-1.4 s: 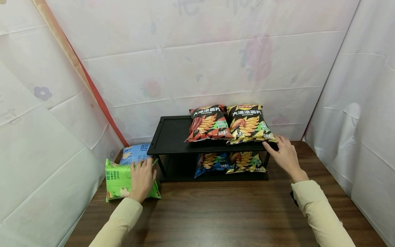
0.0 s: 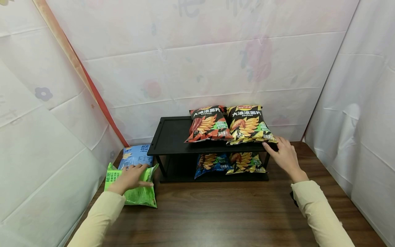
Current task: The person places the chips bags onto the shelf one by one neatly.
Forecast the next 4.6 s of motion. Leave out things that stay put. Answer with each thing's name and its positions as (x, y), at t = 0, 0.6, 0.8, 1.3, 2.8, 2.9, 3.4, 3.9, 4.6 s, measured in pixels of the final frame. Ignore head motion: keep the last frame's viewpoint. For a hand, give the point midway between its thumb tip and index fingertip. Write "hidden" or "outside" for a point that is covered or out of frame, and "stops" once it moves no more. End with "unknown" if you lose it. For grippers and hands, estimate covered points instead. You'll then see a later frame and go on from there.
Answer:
green chips bag: (130, 186) (130, 186) (131, 185) (132, 184) (131, 178) (131, 178) (131, 179) (131, 179) (131, 182)
left hand: (146, 176) (139, 181) (140, 181) (141, 179) (143, 177) (143, 177) (144, 178) stops

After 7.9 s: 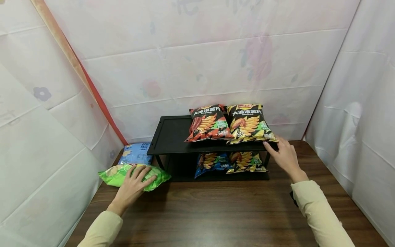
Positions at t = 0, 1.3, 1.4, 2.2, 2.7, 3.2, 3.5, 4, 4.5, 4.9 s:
green chips bag: (134, 176) (134, 185) (134, 185) (126, 180) (116, 173) (107, 161) (104, 154) (100, 141) (115, 135) (133, 137)
left hand: (144, 182) (147, 192) (147, 192) (142, 184) (136, 176) (131, 166) (127, 161) (124, 146) (134, 141) (145, 144)

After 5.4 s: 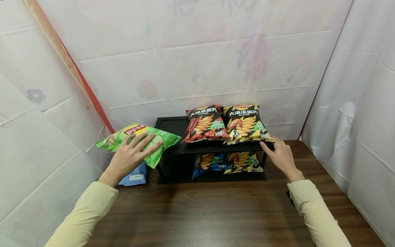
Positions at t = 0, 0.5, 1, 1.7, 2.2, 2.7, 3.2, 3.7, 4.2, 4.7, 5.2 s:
green chips bag: (139, 141) (144, 142) (145, 142) (144, 139) (146, 138) (146, 140) (146, 140) (146, 139) (146, 139) (146, 139) (148, 136)
left hand: (147, 145) (148, 149) (150, 155) (144, 151) (140, 152) (145, 157) (145, 156) (147, 156) (151, 150) (151, 148) (146, 147)

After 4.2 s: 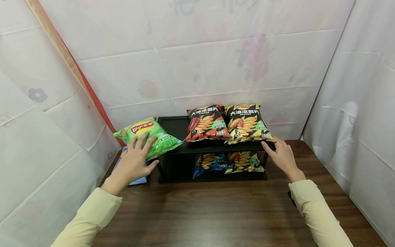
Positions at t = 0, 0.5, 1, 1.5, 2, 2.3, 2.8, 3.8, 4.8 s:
green chips bag: (147, 138) (147, 137) (149, 135) (155, 133) (162, 130) (164, 130) stops
left hand: (152, 149) (152, 147) (147, 146) (147, 142) (154, 139) (156, 138) (156, 138) (158, 138) (133, 133)

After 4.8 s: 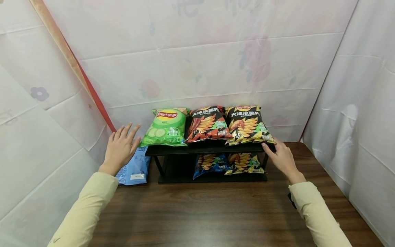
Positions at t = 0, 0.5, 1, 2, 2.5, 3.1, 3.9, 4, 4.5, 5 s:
left hand: (134, 132) (130, 146) (134, 158) (139, 171) (140, 174) (140, 174) (137, 171) (136, 170) (136, 169) (137, 166)

